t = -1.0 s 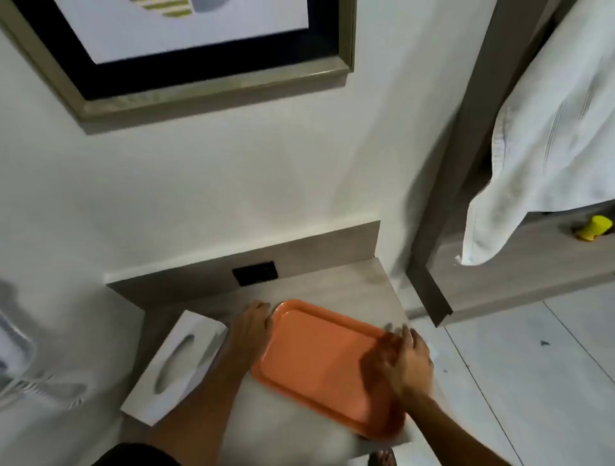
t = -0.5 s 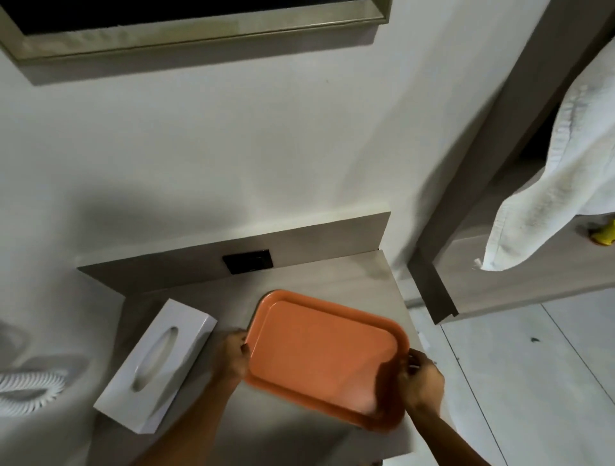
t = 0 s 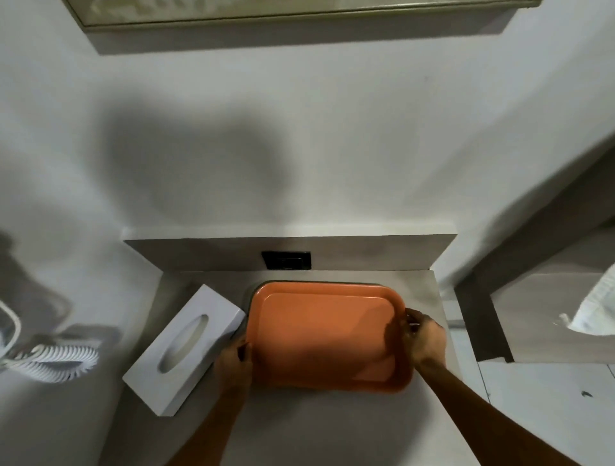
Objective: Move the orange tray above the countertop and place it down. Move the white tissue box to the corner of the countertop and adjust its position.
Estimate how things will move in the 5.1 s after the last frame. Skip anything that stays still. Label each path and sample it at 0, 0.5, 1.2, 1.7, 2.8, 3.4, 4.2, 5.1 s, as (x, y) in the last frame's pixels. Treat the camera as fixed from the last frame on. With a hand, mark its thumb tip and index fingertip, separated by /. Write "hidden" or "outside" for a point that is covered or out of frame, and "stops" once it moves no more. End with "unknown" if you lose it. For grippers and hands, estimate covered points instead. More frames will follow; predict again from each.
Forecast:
orange plastic tray: (329, 336) (325, 331) (325, 315) stops
white tissue box: (184, 347) (184, 347) (184, 347) (184, 347) (172, 322) (172, 311) (168, 311) (155, 311)
left hand: (249, 348)/(250, 355) (281, 363)/(254, 343) (302, 401)/(290, 357) (280, 382)/(265, 341) (197, 337)/(152, 310) (198, 321)/(151, 301) (189, 351)/(166, 329) (187, 352)/(156, 327)
right hand: (406, 322)/(404, 314) (380, 358)/(387, 326) (350, 405)/(353, 364) (320, 415)/(320, 371) (219, 430)/(221, 385) (220, 432)/(223, 385) (186, 323)/(186, 292) (185, 328)/(187, 295)

